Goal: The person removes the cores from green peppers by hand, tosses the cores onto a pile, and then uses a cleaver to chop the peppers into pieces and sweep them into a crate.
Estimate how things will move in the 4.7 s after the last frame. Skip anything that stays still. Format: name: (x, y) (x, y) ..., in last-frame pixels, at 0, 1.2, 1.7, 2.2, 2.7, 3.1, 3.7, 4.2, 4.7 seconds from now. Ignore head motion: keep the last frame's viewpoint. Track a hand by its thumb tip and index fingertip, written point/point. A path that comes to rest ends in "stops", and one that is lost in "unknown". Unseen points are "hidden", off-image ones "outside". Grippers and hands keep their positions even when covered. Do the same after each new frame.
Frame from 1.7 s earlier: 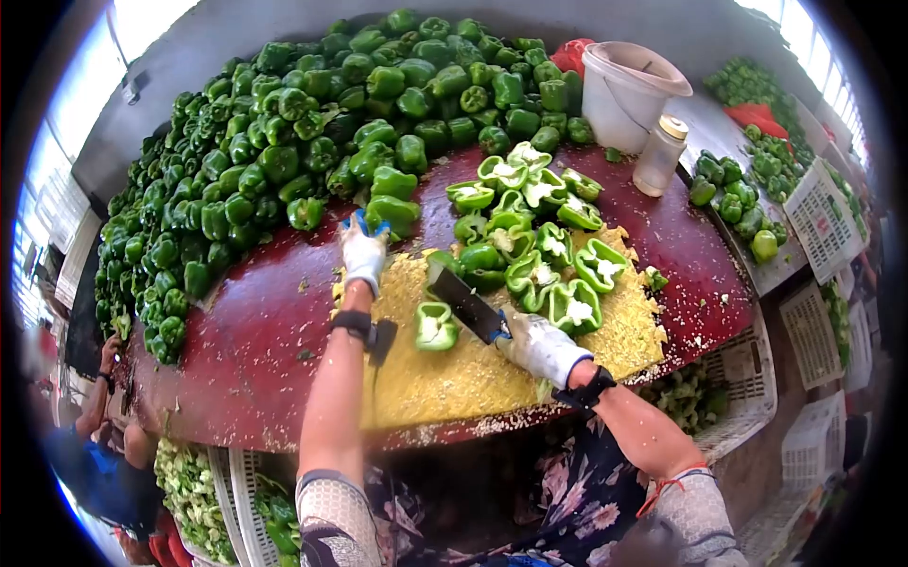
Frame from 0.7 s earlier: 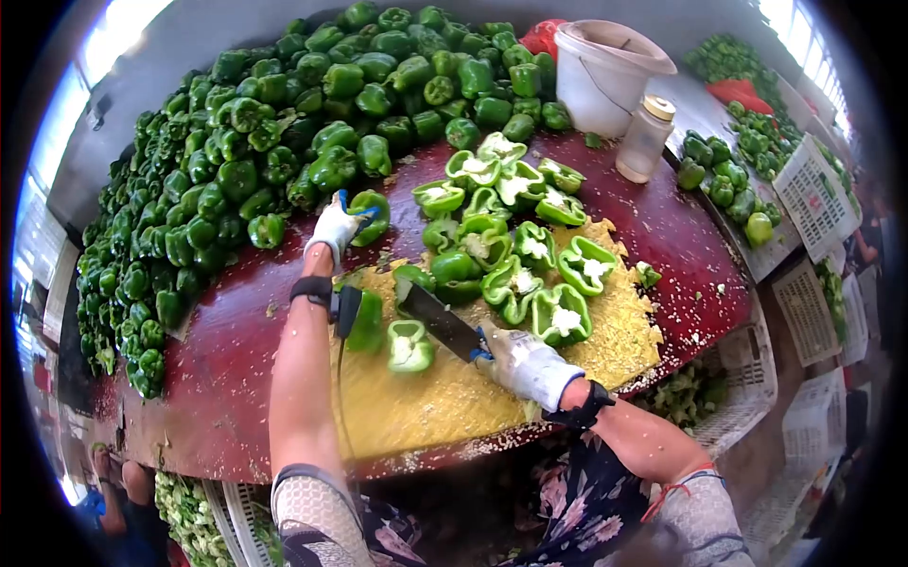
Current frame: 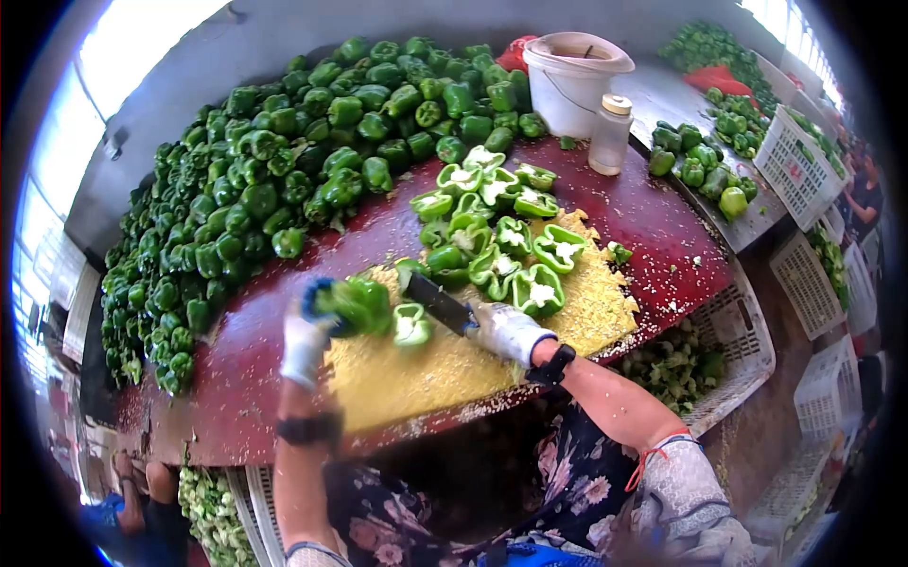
cleaver: (441, 305) (560, 263) (607, 278) stops
split green bell pepper: (345, 305) (386, 365) (393, 374) (397, 373) (425, 371) (424, 379) (380, 362) (389, 361) (395, 356)
left hand: (339, 312)/(330, 277) (376, 378)/(356, 365) (381, 386)/(368, 367) (403, 377)/(381, 353) (418, 372)/(402, 348) (403, 375)/(396, 358) (361, 376)/(355, 368) (379, 362)/(347, 337) (395, 367)/(377, 346)
right hand: (470, 326)/(475, 305) (552, 301)/(560, 291) (485, 344)/(480, 314) (392, 374)/(391, 348) (415, 377)/(404, 354) (412, 377)/(401, 362) (425, 316)/(412, 319) (396, 340)/(406, 318) (390, 349)/(395, 336)

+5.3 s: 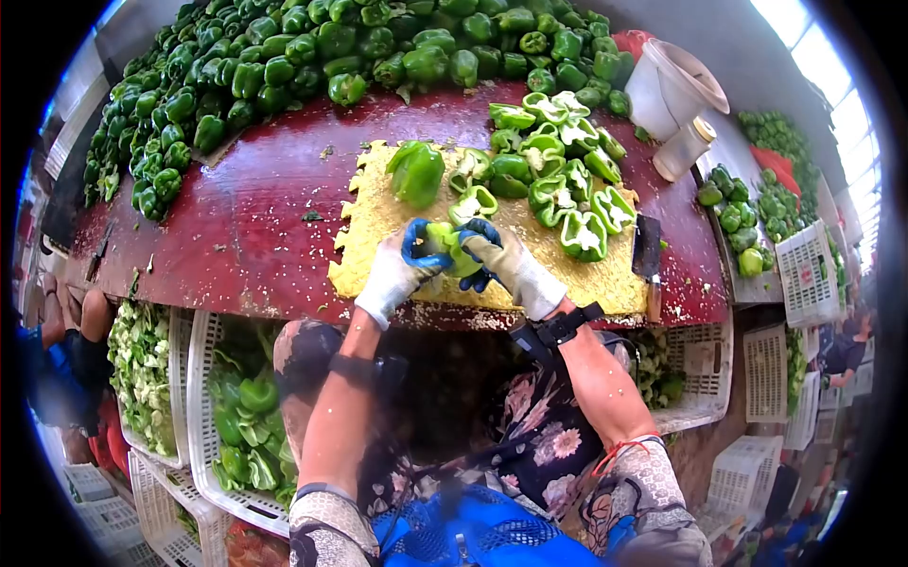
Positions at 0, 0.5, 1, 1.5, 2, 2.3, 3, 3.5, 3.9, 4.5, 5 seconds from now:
split green bell pepper: (451, 247) (448, 242) (461, 267) (469, 286) (498, 254) (518, 228) (287, 211) stops
green pepper half: (474, 206) (474, 206) (474, 206) (474, 206) (474, 206) (474, 206) (426, 226) (427, 252) (440, 264) (450, 269) (444, 239)
left hand: (450, 256)/(435, 228) (445, 246)/(430, 227) (446, 262)/(444, 245) (454, 275)/(455, 262) (417, 226)/(389, 205) (410, 235)/(394, 221) (423, 234)/(403, 217) (421, 230)/(424, 222) (434, 239)/(436, 233) (444, 254)/(442, 236) (435, 241)/(438, 234)
right hand: (461, 232)/(459, 228) (442, 237)/(439, 224) (476, 249)/(456, 243) (497, 274)/(470, 261) (504, 260)/(511, 222) (512, 240)/(527, 210) (455, 205)/(462, 198) (438, 248)/(434, 220) (440, 270)/(441, 223) (453, 223)/(447, 222) (457, 228)/(444, 217)

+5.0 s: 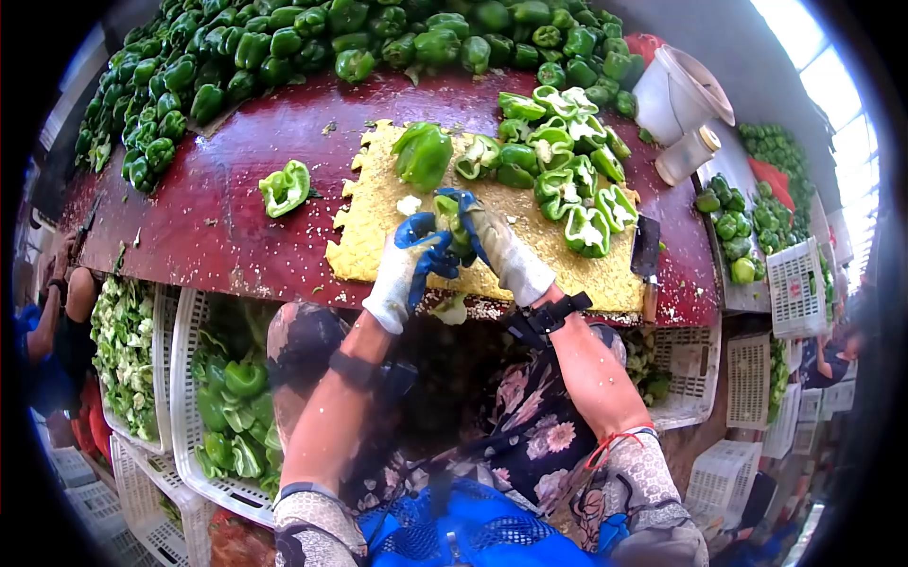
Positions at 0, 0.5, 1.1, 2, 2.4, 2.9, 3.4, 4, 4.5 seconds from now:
large green bell pepper: (423, 156) (423, 156) (423, 156) (423, 156) (423, 156) (423, 156) (423, 156) (435, 160) (464, 220)
split green bell pepper: (285, 189) (285, 189) (285, 189) (285, 189) (285, 189) (285, 189) (278, 218) hidden hidden
green pepper half: (453, 224) (435, 226) (433, 227) (477, 210) (303, 196) hidden hidden hidden hidden
left hand: (441, 226)/(444, 219) (431, 225)/(439, 218) (416, 217)/(436, 214) (454, 223)/(453, 209) (295, 197)/(328, 172) (243, 180)/(244, 169) (264, 217)/(267, 200) (417, 154)/(444, 113) (451, 224)/(454, 191)
right hand: (463, 214)/(449, 202) (429, 246)/(432, 200) (423, 247)/(430, 197) (499, 176)/(461, 180) (492, 169)/(467, 160) (415, 225)/(415, 198) (490, 241)/(492, 231) (520, 210)/(531, 185) (484, 231)/(497, 185)

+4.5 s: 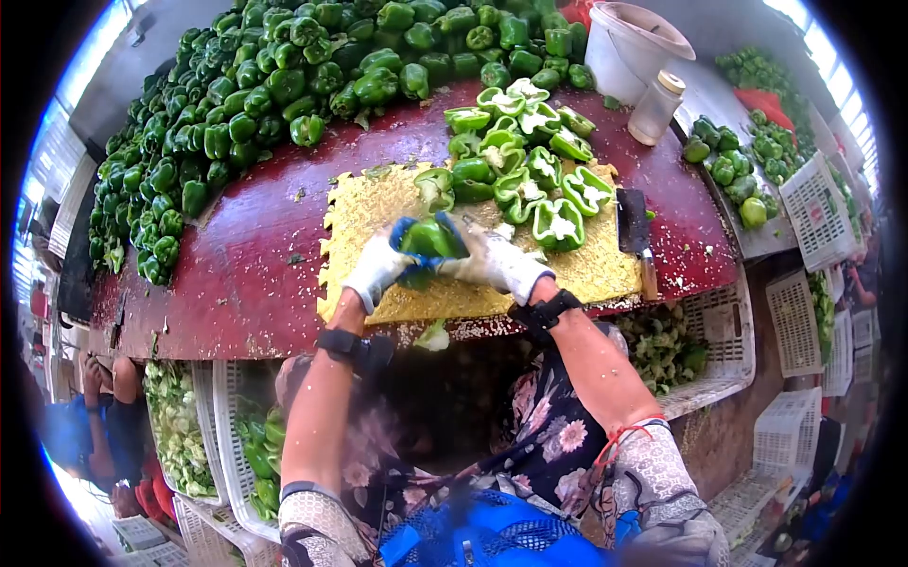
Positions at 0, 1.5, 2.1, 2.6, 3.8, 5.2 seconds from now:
large green bell pepper: (427, 249) (419, 244) (423, 259) (422, 272) (408, 265) (367, 253)
left hand: (418, 257)/(415, 224) (410, 242)/(400, 208) (421, 268)/(414, 233) (417, 274)/(414, 243) (410, 265)/(412, 253) (362, 269)/(349, 258)
right hand: (442, 257)/(448, 208) (452, 243)/(436, 207) (420, 245)/(425, 225) (441, 246)/(424, 238) (426, 235)/(438, 180) (469, 203)/(475, 172)

